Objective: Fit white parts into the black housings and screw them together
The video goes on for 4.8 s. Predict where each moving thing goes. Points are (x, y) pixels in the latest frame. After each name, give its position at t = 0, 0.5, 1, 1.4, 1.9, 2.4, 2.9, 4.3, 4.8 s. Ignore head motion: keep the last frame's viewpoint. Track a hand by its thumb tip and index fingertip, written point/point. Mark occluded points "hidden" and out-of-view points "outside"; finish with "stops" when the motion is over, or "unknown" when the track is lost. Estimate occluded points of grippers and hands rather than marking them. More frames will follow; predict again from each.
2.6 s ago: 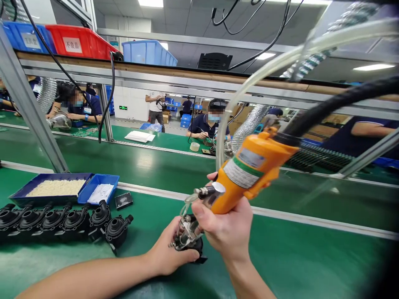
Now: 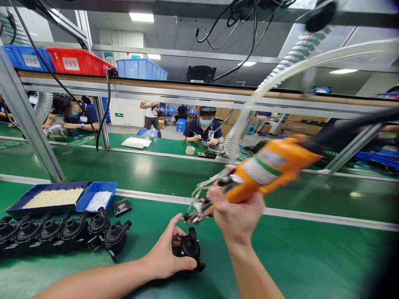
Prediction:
orange electric screwdriver: (261, 171) (286, 166) (254, 169) (230, 172) (272, 177) (264, 173) (261, 178) (235, 166) (251, 170)
black plastic housing: (190, 249) (187, 230) (185, 229) (187, 235) (218, 254) (256, 278) hidden (221, 238) (221, 238)
black plastic housing: (116, 237) (116, 237) (116, 237) (116, 237) (120, 236) (125, 236) (129, 236) (182, 247) (183, 250)
left hand: (195, 266)/(182, 215) (188, 244)/(174, 207) (190, 244)/(176, 206) (190, 242)/(178, 208) unknown
right hand: (207, 182)/(224, 171) (228, 186)/(240, 167) (205, 190)/(221, 174) (194, 192)/(209, 180) (230, 198)/(247, 179) (233, 208)/(244, 190) (228, 198)/(232, 185) (198, 189)/(211, 178) (207, 186)/(222, 176)

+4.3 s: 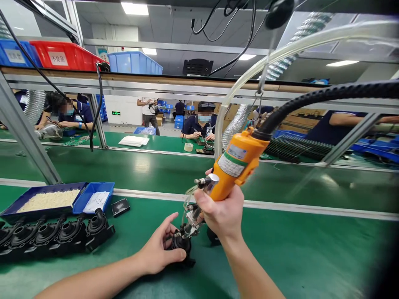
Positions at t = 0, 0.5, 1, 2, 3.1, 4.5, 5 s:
orange electric screwdriver: (233, 164) (248, 168) (242, 170) (227, 174) (261, 166) (289, 176) (274, 173)
black plastic housing: (181, 248) (182, 254) (183, 248) (180, 251) (189, 261) (181, 252) (178, 239)
left hand: (186, 257)/(178, 215) (185, 259)/(176, 217) (190, 262)/(181, 217) (193, 262)/(190, 221) (196, 281)/(184, 220) (189, 265)/(176, 214) (185, 251)/(173, 209)
right hand: (195, 189)/(209, 176) (204, 186)/(219, 175) unknown

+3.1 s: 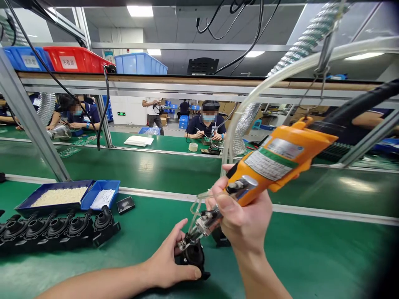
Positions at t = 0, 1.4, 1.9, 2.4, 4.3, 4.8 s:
orange electric screwdriver: (269, 164) (300, 175) (284, 171) (269, 168) hidden hidden
black plastic housing: (194, 259) (187, 247) (182, 237) (182, 237) hidden hidden
left hand: (201, 281)/(189, 220) (194, 264)/(180, 214) (190, 251)/(178, 208) (190, 250)/(179, 208) (119, 280)/(132, 209) (284, 232)/(238, 172)
right hand: (212, 190)/(225, 172) (221, 187)/(243, 175) unknown

